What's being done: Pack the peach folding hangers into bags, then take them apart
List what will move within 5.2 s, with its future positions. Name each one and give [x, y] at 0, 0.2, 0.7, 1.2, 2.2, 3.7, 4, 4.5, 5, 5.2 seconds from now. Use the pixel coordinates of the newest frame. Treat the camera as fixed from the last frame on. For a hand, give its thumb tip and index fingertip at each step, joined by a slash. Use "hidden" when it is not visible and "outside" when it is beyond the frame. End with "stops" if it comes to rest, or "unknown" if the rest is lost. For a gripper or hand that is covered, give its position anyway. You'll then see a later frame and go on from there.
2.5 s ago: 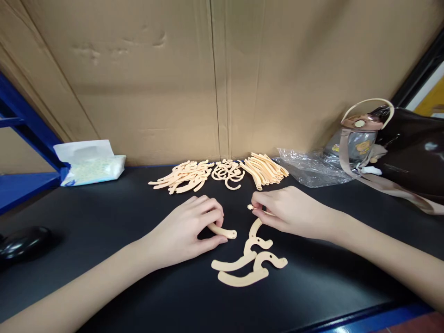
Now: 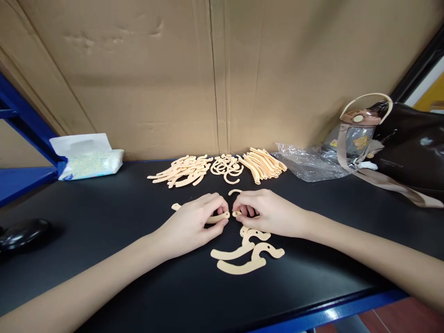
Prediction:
left hand: [226, 219]/[224, 220] [227, 218]/[225, 218] [229, 216]/[231, 213] [228, 219]/[219, 224] [228, 223]/[219, 226] [225, 223]/[224, 222] stops

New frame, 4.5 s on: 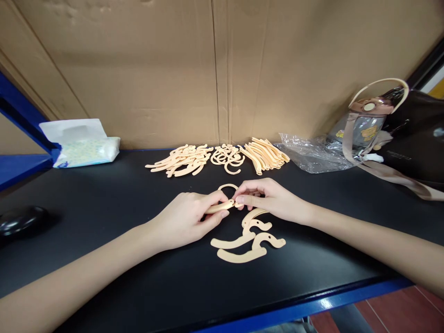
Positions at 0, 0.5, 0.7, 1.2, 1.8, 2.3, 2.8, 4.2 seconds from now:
peach curved hanger arm: [208, 209] [208, 209] [208, 209] [209, 210] [209, 204] [209, 199] [212, 200] [211, 197]
left hand: [226, 212]/[224, 212] [226, 213]/[225, 213] [226, 213]/[225, 213] [228, 212]/[227, 207] [226, 206]/[227, 206] [225, 205]/[232, 204] [226, 209]/[232, 211] [227, 205]/[232, 211]
right hand: [235, 201]/[233, 203] [236, 201]/[233, 203] [236, 201]/[233, 204] [237, 205]/[234, 202] [238, 204]/[231, 194] [238, 203]/[233, 197] [237, 206]/[236, 201] [237, 205]/[237, 199]

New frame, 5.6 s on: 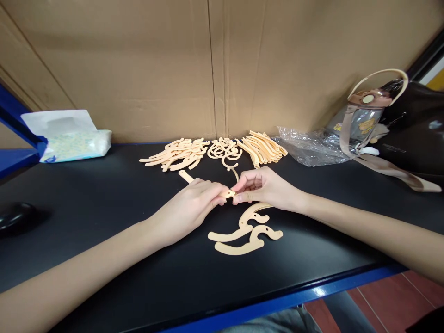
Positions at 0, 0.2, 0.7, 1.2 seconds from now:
peach curved hanger arm: [207, 188] [206, 188] [202, 188] [196, 196]
left hand: [223, 197]/[228, 202] [223, 198]/[228, 201] [226, 198]/[228, 200] [219, 196]/[218, 192]
right hand: [233, 205]/[234, 195] [233, 205]/[233, 196] [233, 202]/[233, 196] [236, 194]/[236, 191]

